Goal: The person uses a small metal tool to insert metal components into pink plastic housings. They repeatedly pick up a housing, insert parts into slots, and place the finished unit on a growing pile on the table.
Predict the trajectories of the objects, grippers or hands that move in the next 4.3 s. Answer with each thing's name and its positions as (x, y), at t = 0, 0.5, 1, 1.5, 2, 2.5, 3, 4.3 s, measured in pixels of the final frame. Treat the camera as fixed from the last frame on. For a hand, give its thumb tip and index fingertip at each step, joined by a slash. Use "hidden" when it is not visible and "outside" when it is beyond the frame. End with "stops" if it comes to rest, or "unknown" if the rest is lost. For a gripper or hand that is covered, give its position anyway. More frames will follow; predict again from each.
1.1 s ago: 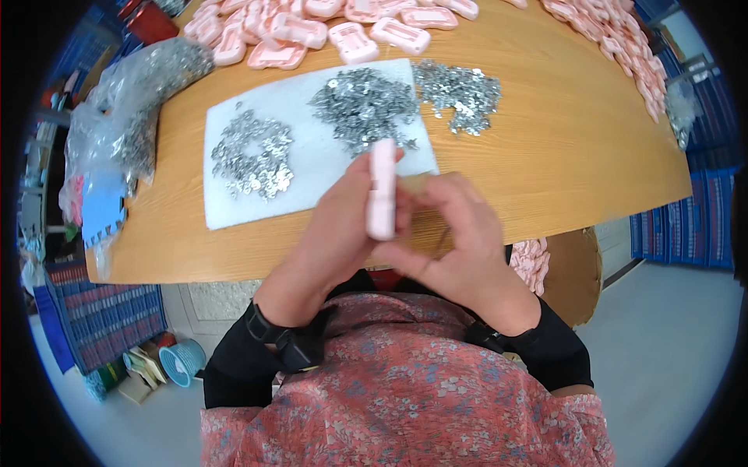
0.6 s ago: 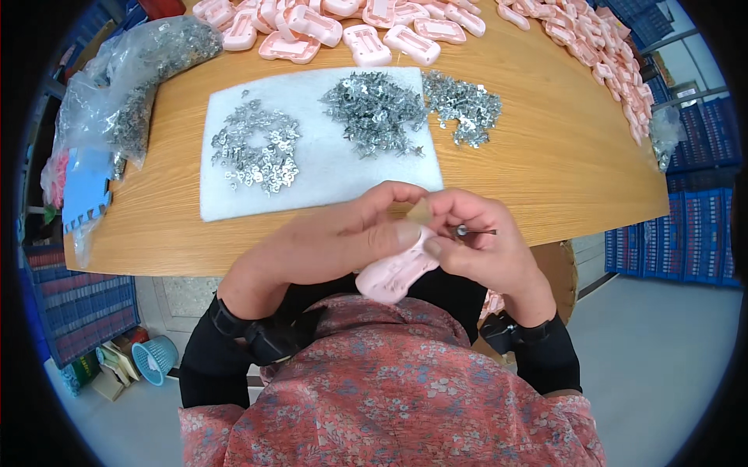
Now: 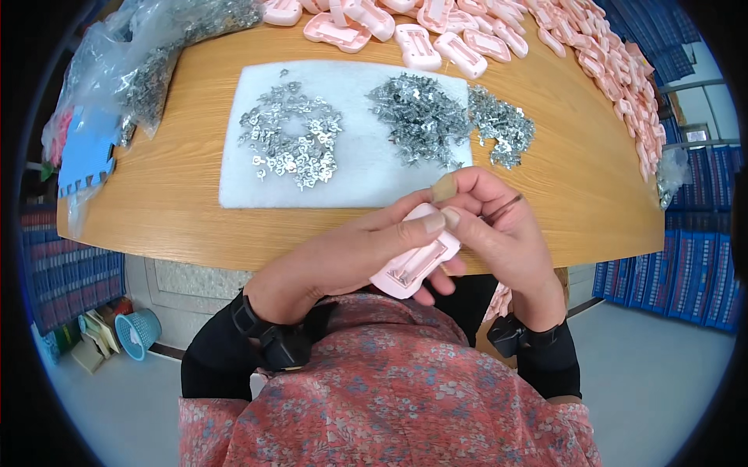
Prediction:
pink plastic housing: (415, 252) (326, 255) (291, 219) (319, 201) (353, 210) (359, 211) (365, 209) (368, 211)
thin metal tool: (503, 210) (341, 186) (352, 184) (412, 170) (416, 186) (409, 195) (397, 192) (429, 245)
small metal contact: hidden hidden (329, 173) (357, 191) (353, 181) (369, 182) hidden hidden
left hand: (440, 210)/(450, 209) (341, 242)/(367, 216) (298, 193)/(318, 168) (346, 182)/(350, 152) (317, 155)/(381, 172) (325, 157)/(387, 174) (337, 153)/(397, 176) (340, 159)/(395, 165)
right hand: (446, 215)/(436, 196) (351, 172)/(336, 159) (354, 168)/(342, 157) (370, 193)/(374, 166) (373, 184)/(383, 166) (390, 190)/(393, 172) (393, 185)/(397, 166) (411, 219)/(394, 179)

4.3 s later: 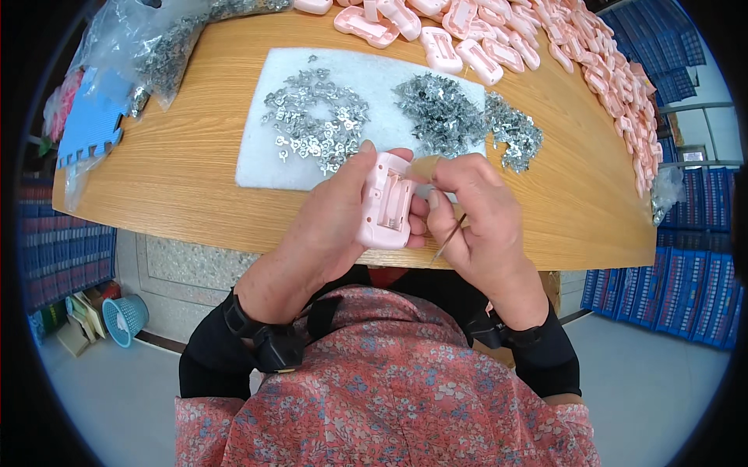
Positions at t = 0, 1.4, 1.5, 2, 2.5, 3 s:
pink plastic housing: (387, 201) (421, 231) (421, 230) (388, 223) (410, 240) (376, 201)
thin metal tool: (451, 235) (488, 179) (489, 179) (477, 204) (501, 224) hidden
left hand: (365, 147)/(415, 159) (415, 206)/(430, 176) (417, 203)/(434, 176) (403, 192)/(437, 203) (434, 217)/(452, 217) (379, 166)/(395, 146)
right hand: (433, 210)/(425, 169) (438, 197)/(436, 180) (438, 196)/(436, 179) (427, 215)/(423, 188) (462, 227)/(459, 215) (511, 175)/(514, 168)

